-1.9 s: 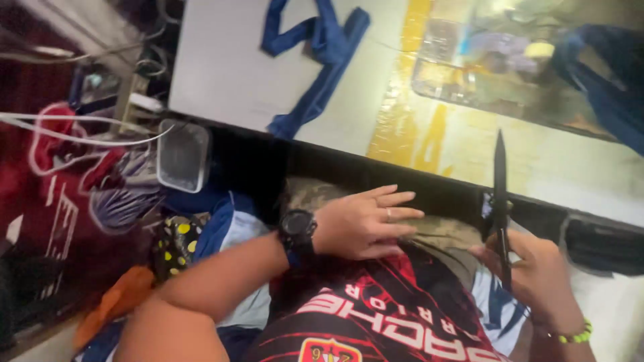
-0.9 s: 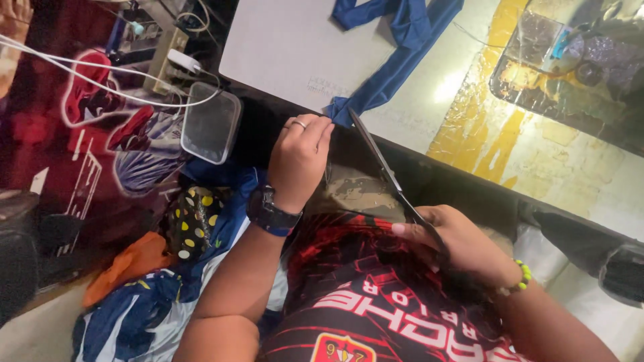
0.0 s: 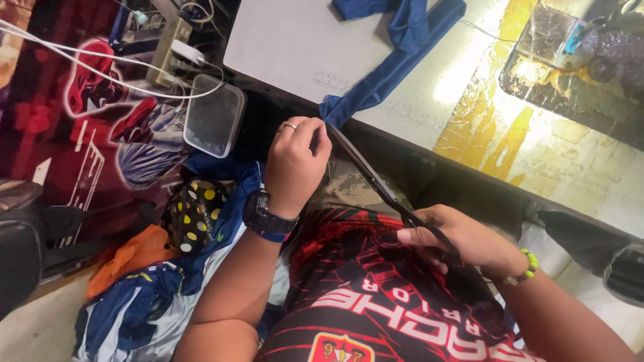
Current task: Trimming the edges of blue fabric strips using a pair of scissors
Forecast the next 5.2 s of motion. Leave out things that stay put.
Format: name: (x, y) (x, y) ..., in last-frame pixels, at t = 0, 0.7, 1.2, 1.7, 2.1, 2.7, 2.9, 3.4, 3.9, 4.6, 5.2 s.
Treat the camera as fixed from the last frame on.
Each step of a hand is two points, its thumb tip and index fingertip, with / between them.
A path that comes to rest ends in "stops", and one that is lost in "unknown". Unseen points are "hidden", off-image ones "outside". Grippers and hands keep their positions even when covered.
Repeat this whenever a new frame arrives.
large black scissors: (380, 188) (376, 187) (383, 188) (453, 166) (502, 183) (410, 185) (408, 186) (407, 193) (400, 189) (631, 152) outside
blue fabric loop strip: (387, 72) (388, 71) (388, 75) (406, 62) (404, 64) (394, 102) (393, 103) (396, 104) (396, 105) (509, 201) (513, 180)
left hand: (321, 128)/(321, 124) (312, 131)/(312, 126) (312, 127)/(313, 125) (349, 78)/(343, 75) (377, 29)/(383, 6) (352, 106)/(346, 106) (356, 117)/(351, 118) (361, 122)/(355, 118) (367, 131)/(360, 123) (493, 186)/(494, 176) (531, 180)/(521, 175)
right hand: (398, 240)/(416, 254) (391, 235)/(411, 251) (392, 241)/(415, 252) (446, 228)/(455, 247) (484, 238)/(497, 274) (415, 252)/(430, 264) (416, 252)/(429, 263) (408, 262)/(425, 272) (395, 259)/(410, 273) (490, 198)/(520, 217) (514, 176)/(532, 190)

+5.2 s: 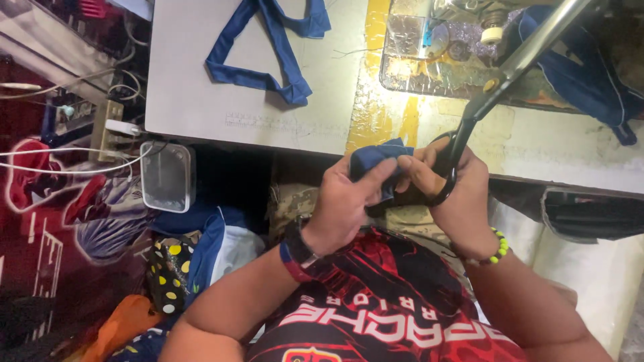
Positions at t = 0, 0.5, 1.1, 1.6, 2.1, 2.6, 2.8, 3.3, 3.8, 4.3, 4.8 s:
large black scissors: (490, 94) (396, 174) (393, 170) (396, 167) (396, 174) (403, 174) (412, 173) (602, 235) (491, 199) (358, 175) (335, 179)
blue fabric loop strip: (378, 163) (360, 115) (364, 116) (359, 114) (363, 115) (392, 116) (412, 111) (573, 78) (555, 66) hidden hidden
blue fabric loop strip: (259, 55) (259, 55) (259, 55) (259, 55) (259, 55) (259, 55) (259, 55) (259, 55) (259, 55) (259, 55) (236, 92)
left hand: (399, 158)/(394, 157) (369, 104)/(364, 110) (369, 105)/(364, 111) (367, 102)/(363, 109) (381, 111)/(381, 111) (399, 113)/(401, 113) (410, 116)/(409, 121) (576, 52)/(565, 51) (417, 206)/(414, 202) (284, 118)/(280, 115) (262, 146)/(260, 144)
right hand: (398, 159)/(418, 166) (381, 223)/(387, 219) (377, 210)/(386, 212) (380, 207)/(393, 219) (385, 221)/(397, 225) (391, 217)/(404, 224) (402, 211)/(414, 226) (517, 239)/(523, 246) (460, 239)/(474, 243) (370, 224)/(388, 230) (355, 220)/(368, 223)

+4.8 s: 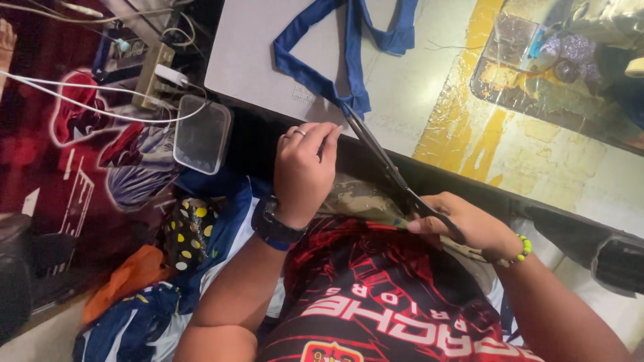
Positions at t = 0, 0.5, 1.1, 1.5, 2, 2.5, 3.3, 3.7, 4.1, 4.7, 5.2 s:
large black scissors: (396, 179) (399, 187) (462, 176) (415, 189) (396, 186) (392, 185) (400, 189) (383, 182) (386, 181) (605, 169) outside
blue fabric loop strip: (324, 65) (323, 72) (323, 71) (324, 75) (324, 82) (324, 80) (318, 91) (313, 101) (309, 101) (466, 257) (486, 181)
left hand: (337, 130)/(335, 128) (342, 136)/(338, 135) (358, 133)/(367, 128) (329, 116)/(321, 116) (336, 129)/(326, 126) (337, 128)/(328, 128) (310, 128)/(319, 128) (302, 134)/(312, 141) (286, 128)/(298, 130) (477, 253)/(475, 237) (514, 189)/(500, 179)
right hand: (410, 227)/(421, 232) (414, 241)/(433, 243) (445, 221)/(459, 245) (415, 245)/(431, 257) (402, 252)/(415, 263) (401, 249)/(413, 258) (410, 244)/(426, 253) (402, 236)/(418, 244) (405, 238)/(426, 248) (487, 248)/(532, 244) (511, 189)/(547, 204)

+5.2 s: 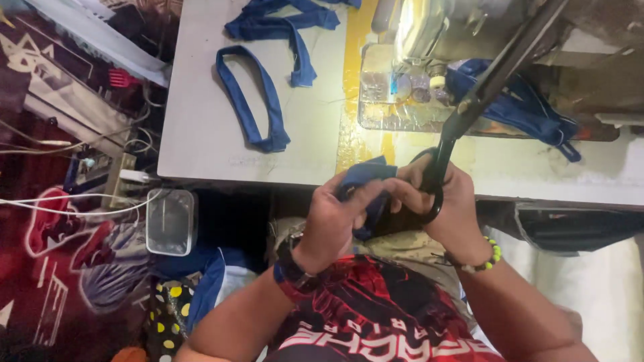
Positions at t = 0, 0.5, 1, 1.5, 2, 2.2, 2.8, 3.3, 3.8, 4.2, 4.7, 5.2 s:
large black scissors: (463, 116) (382, 196) (376, 197) (375, 193) (379, 196) (377, 197) (380, 196) (557, 234) (508, 234) (376, 202) (308, 183) (308, 184)
blue fabric loop strip: (368, 183) (341, 144) (347, 142) (343, 143) (336, 140) (336, 143) (341, 145) (457, 200) (505, 108) hidden hidden hidden
left hand: (381, 182)/(374, 178) (349, 141)/(343, 144) (351, 131)/(346, 129) (346, 135)/(344, 136) (351, 134)/(348, 128) (348, 142)/(348, 137) (353, 142)/(354, 140) (477, 187)/(464, 191) (373, 157)/(357, 110) (265, 171)/(263, 170) (246, 173)/(237, 156) (269, 164)/(258, 160)
right hand: (384, 183)/(411, 186) (370, 242)/(376, 239) (365, 238)/(373, 238) (365, 227)/(379, 238) (376, 246)/(388, 248) (373, 244)/(388, 247) (376, 236)/(396, 246) (482, 258)/(483, 244) (476, 266)/(488, 271) (383, 248)/(412, 251) (315, 224)/(340, 236) (312, 226)/(338, 239)

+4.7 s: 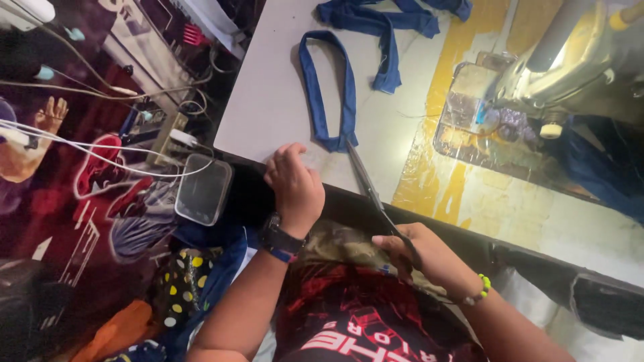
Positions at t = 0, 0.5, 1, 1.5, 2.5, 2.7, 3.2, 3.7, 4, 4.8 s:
large black scissors: (374, 198) (375, 199) (377, 202) (376, 202) (364, 225) (366, 222) (372, 226) (431, 216) (447, 223) (392, 225)
blue fabric loop strip: (328, 90) (328, 90) (328, 90) (327, 94) (325, 120) (324, 117) (328, 117) (331, 126) (331, 126) (313, 137)
left hand: (308, 168)/(304, 149) (333, 164)/(324, 158) (322, 161)/(323, 162) (326, 155)/(325, 161) (314, 175)/(314, 173) (315, 175)/(314, 173) (319, 176)/(319, 173) outside (351, 189)/(346, 170) (292, 162)/(292, 147)
right hand: (373, 243)/(396, 262) (371, 245)/(394, 266) (371, 244)/(393, 262) (371, 248)/(393, 262) (382, 275)/(394, 281) (382, 275)/(395, 280) (385, 273)/(403, 278) (417, 256)/(439, 282) (433, 265)/(453, 288) (389, 273)/(405, 287)

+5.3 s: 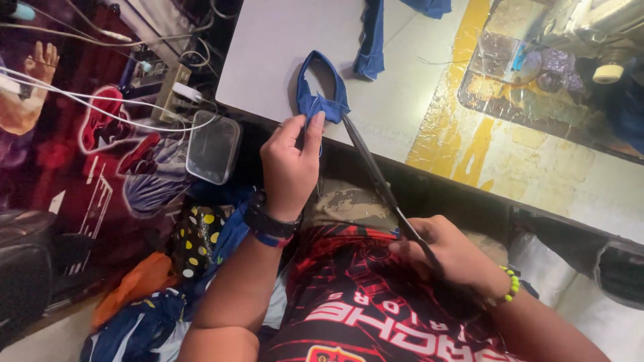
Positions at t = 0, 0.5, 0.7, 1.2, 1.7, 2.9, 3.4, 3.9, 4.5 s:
large black scissors: (383, 189) (381, 188) (384, 183) (390, 188) (388, 181) (417, 169) (552, 176) (589, 200) (619, 188)
blue fabric loop strip: (320, 93) (323, 98) (322, 96) (314, 105) (313, 108) (309, 104) (443, 247) (477, 245) (478, 213)
left hand: (319, 114)/(316, 125) (326, 122)/(320, 131) (322, 121)/(319, 124) (303, 130)/(323, 131) (301, 139)/(322, 136) (292, 129)/(304, 118) (422, 203)/(417, 202) (434, 227)/(424, 230) (445, 195)/(452, 182)
right hand: (390, 253)/(407, 259) (384, 241)/(399, 249) (387, 238)/(404, 248) (412, 247)/(423, 254) (409, 235)/(425, 242) (408, 225)/(433, 231) (442, 225)/(472, 237) (460, 236)/(494, 247) (467, 206)/(501, 228)

